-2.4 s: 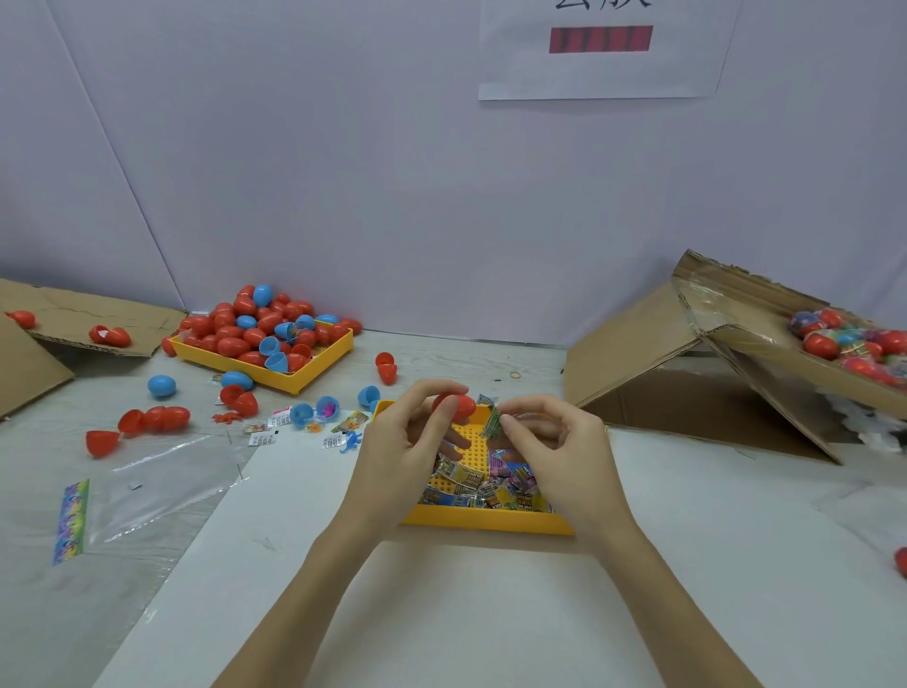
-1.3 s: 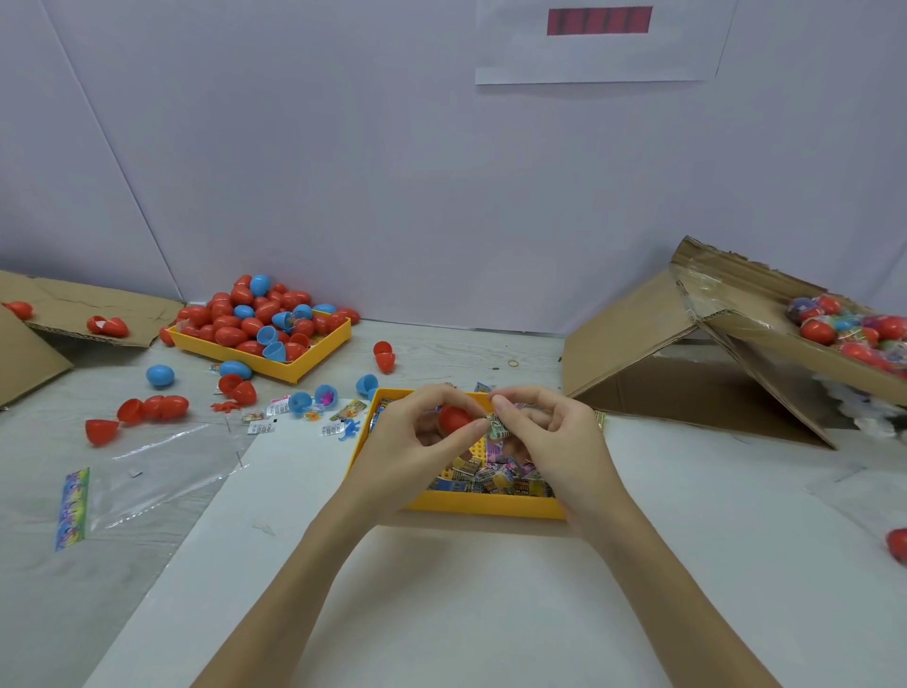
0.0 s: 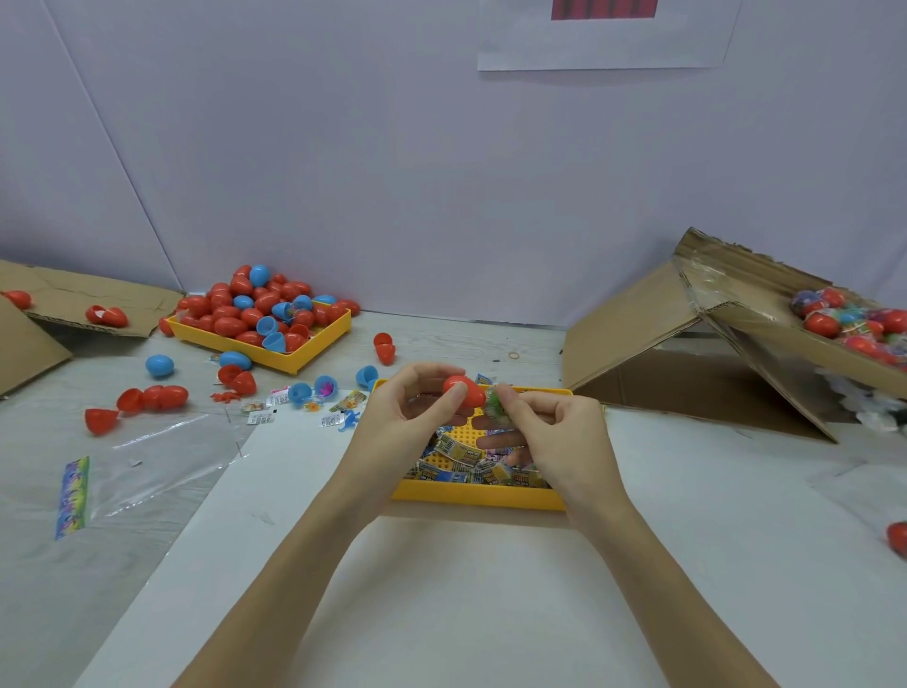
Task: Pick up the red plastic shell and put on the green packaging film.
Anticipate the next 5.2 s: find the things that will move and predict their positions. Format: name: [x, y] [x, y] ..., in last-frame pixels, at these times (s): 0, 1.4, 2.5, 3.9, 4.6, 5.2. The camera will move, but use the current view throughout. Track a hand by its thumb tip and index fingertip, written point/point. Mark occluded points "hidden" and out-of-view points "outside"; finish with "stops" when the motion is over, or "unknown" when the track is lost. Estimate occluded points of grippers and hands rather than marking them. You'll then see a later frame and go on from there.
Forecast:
red plastic egg shell: [461, 392] [460, 385] [476, 391] [490, 378] [482, 396] [475, 399]
green packaging film: [493, 403] [482, 382] [488, 412] [481, 383] [466, 397] [462, 399]
left hand: [462, 385]/[464, 367] [468, 387]/[461, 373] [479, 403]/[478, 364] [486, 401]/[484, 340] [479, 414]/[483, 365] [475, 421]/[479, 371]
right hand: [502, 382]/[485, 401] [487, 391]/[487, 370] [484, 379]/[459, 391] [500, 363]/[458, 377] [488, 371]/[454, 398] [474, 398]/[468, 402]

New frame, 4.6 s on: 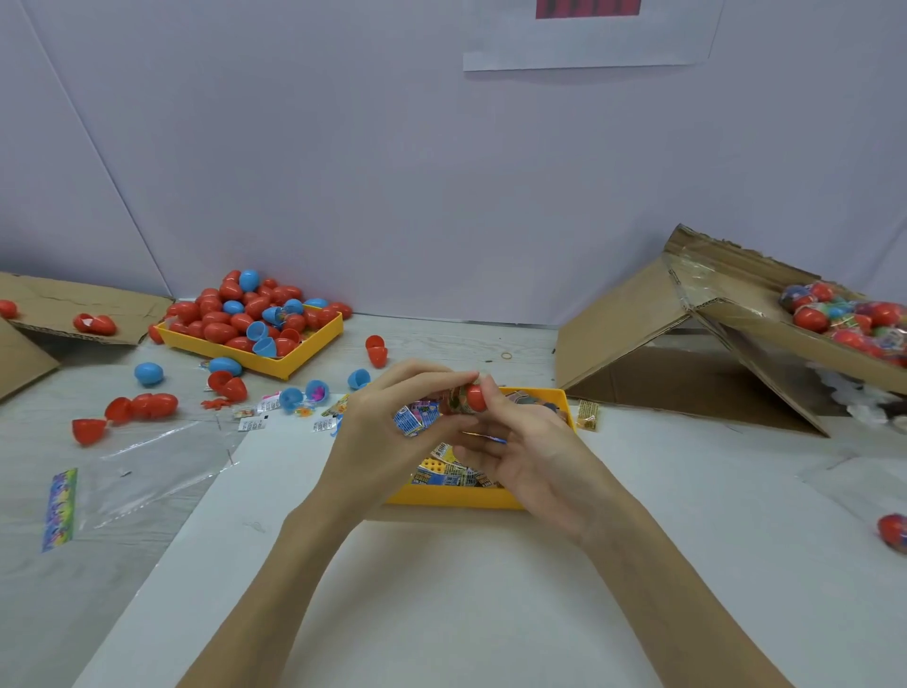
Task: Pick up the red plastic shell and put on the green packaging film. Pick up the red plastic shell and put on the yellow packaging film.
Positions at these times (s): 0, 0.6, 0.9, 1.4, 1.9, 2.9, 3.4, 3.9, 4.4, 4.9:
red plastic egg shell: [472, 399] [466, 402] [625, 290] [788, 298] stops
green packaging film: [456, 400] [453, 402] [625, 288] [789, 291] stops
left hand: [470, 416]/[473, 367] [466, 424]/[469, 373] [440, 380]/[430, 342] [421, 401]/[413, 384] [357, 344]/[340, 325] [483, 413]/[473, 376] [477, 409]/[472, 376] [476, 400]/[477, 378] [471, 398]/[474, 370] [484, 412]/[476, 386]
right hand: [477, 373]/[444, 401] [465, 400]/[459, 404] [618, 302]/[566, 295] [523, 367]/[488, 398] [504, 379]/[478, 415] [497, 393]/[485, 386] [488, 393]/[482, 395] [481, 393]/[477, 414] [472, 405]/[481, 390] [454, 430]/[479, 392]

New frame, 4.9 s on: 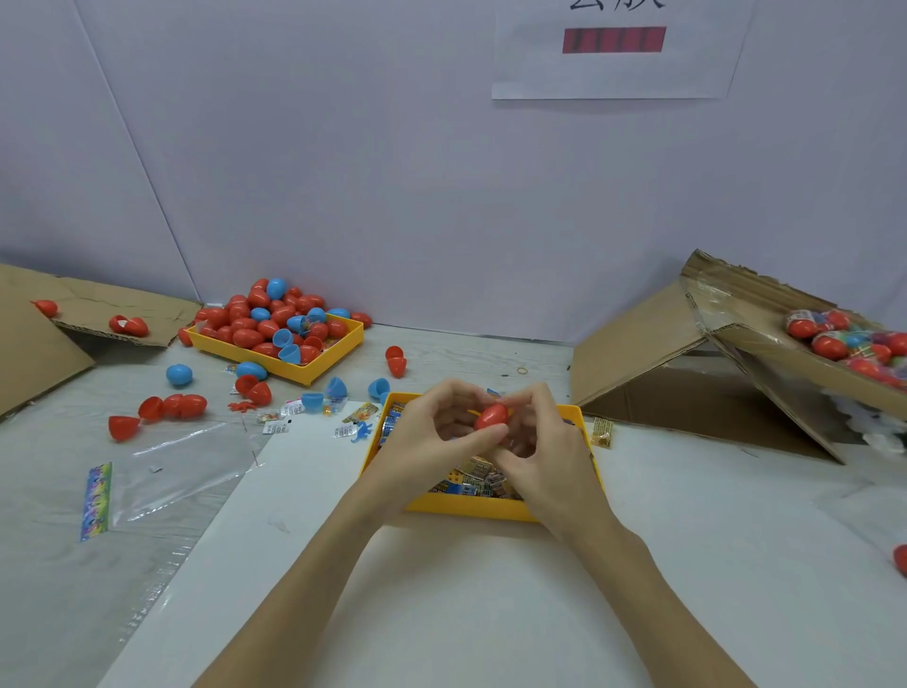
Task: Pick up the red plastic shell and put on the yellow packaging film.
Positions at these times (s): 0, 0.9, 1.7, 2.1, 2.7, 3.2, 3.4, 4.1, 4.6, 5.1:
red plastic egg shell: [492, 417] [449, 399] [480, 407] [481, 406] [479, 405] [485, 400] [481, 396] [498, 400] stops
yellow packaging film: hidden [486, 443] [502, 411] [502, 406] [496, 398] [502, 406] [501, 400] [503, 413] stops
left hand: [504, 424]/[497, 400] [451, 388]/[457, 374] [473, 396]/[478, 385] [478, 402]/[475, 381] [476, 400]/[482, 380] [493, 415]/[485, 377] [490, 408]/[481, 375] [493, 410]/[499, 369] stops
right hand: [474, 441]/[499, 406] [487, 440]/[485, 453] [512, 396]/[500, 420] [507, 404]/[503, 402] [503, 408]/[504, 395] [507, 398]/[499, 396] [523, 385]/[506, 385] [509, 393]/[488, 397] [507, 389]/[482, 400] [510, 388]/[480, 400]

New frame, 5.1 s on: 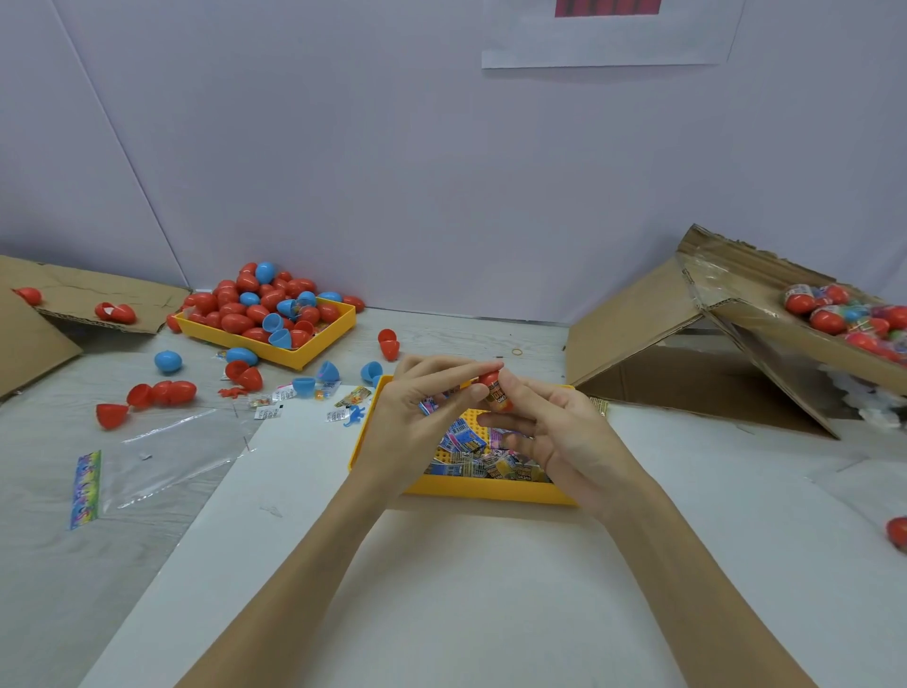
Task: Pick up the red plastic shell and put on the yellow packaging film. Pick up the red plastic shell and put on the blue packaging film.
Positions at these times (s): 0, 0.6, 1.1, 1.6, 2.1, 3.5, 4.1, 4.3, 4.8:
red plastic egg shell: [492, 387] [480, 392] [499, 384] [488, 376] [484, 398] [496, 427] [644, 253] [808, 310] [808, 310]
yellow packaging film: [495, 394] [480, 388] [499, 383] [490, 375] [484, 400] [496, 431] [644, 246] [804, 308] [804, 308]
left hand: [479, 388]/[490, 352] [474, 361]/[487, 353] [495, 385]/[492, 365] [482, 375]/[478, 348] [478, 377]/[491, 357] [489, 418]/[491, 414] [436, 368]/[444, 359] [429, 377]/[440, 373] [369, 335]/[360, 325]
right hand: [501, 367]/[472, 380] [496, 363]/[460, 378] [485, 398]/[491, 364] [509, 374]/[487, 367] [491, 383]/[470, 378] [491, 403]/[484, 410] [633, 269]/[593, 251] [674, 268]/[617, 253] [521, 367]/[499, 392]

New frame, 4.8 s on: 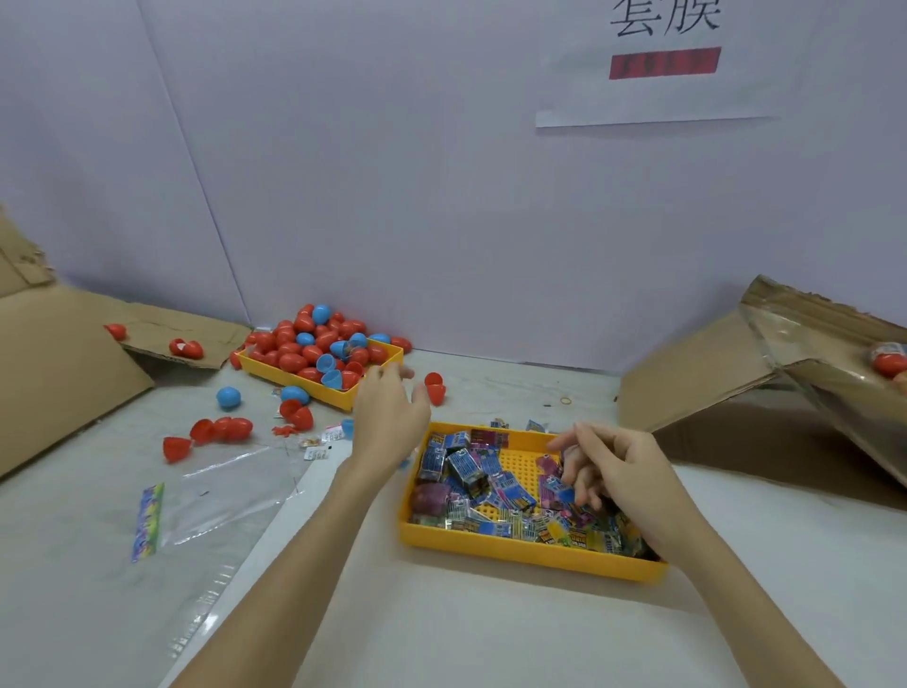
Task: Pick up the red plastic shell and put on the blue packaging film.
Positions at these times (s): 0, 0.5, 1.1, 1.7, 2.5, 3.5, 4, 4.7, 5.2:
red plastic egg shell: hidden hidden [519, 420] [533, 445] [537, 429] [501, 436] [492, 430] [497, 431] [526, 445]
left hand: [418, 380]/[409, 370] [396, 353]/[380, 347] [548, 428]/[539, 403] [531, 467]/[524, 421] [542, 449]/[538, 407] [527, 430]/[519, 414] [513, 426]/[492, 395] [508, 427]/[513, 401] [524, 434]/[523, 410]
right hand: [575, 422]/[551, 447] [567, 430]/[546, 458] [569, 430]/[548, 455] [516, 465]/[522, 427] [554, 439]/[543, 416] [531, 455]/[529, 445] [517, 490]/[524, 482] [543, 458]/[547, 450] [561, 433]/[545, 445]

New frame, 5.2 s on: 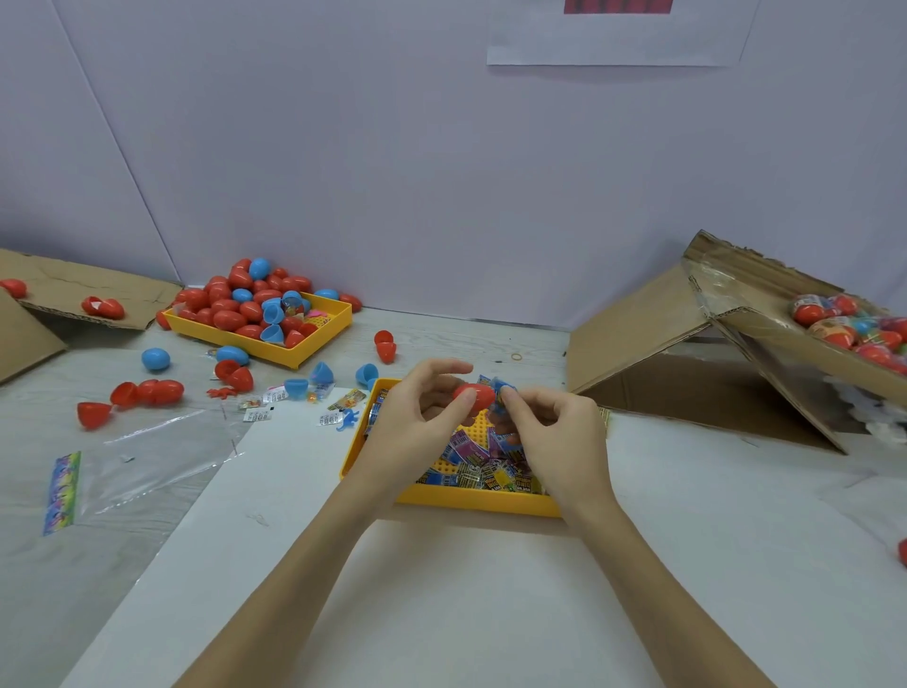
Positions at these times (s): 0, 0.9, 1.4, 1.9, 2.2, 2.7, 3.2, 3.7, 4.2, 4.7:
red plastic egg shell: [473, 397] [468, 395] [469, 391] [477, 379] [474, 374] [479, 379] [485, 387] [488, 392] [496, 385] [491, 398]
blue packaging film: [497, 392] [487, 391] [488, 380] [496, 382] [486, 377] [493, 386] [492, 400] [495, 402] [500, 389] [491, 395]
left hand: [472, 386]/[471, 362] [477, 401]/[475, 377] [480, 393]/[472, 373] [477, 393]/[474, 358] [469, 377]/[466, 339] [483, 389]/[477, 343] [488, 400]/[486, 357] [486, 401]/[487, 354] [482, 380]/[495, 353] [477, 375]/[500, 366]
right hand: [509, 384]/[493, 396] [488, 392]/[482, 396] [492, 390]/[495, 374] [482, 395]/[494, 369] [504, 381]/[493, 368] [507, 368]/[484, 379] [498, 376]/[477, 381] [499, 373]/[471, 385] [503, 370]/[468, 395] [492, 379]/[466, 400]

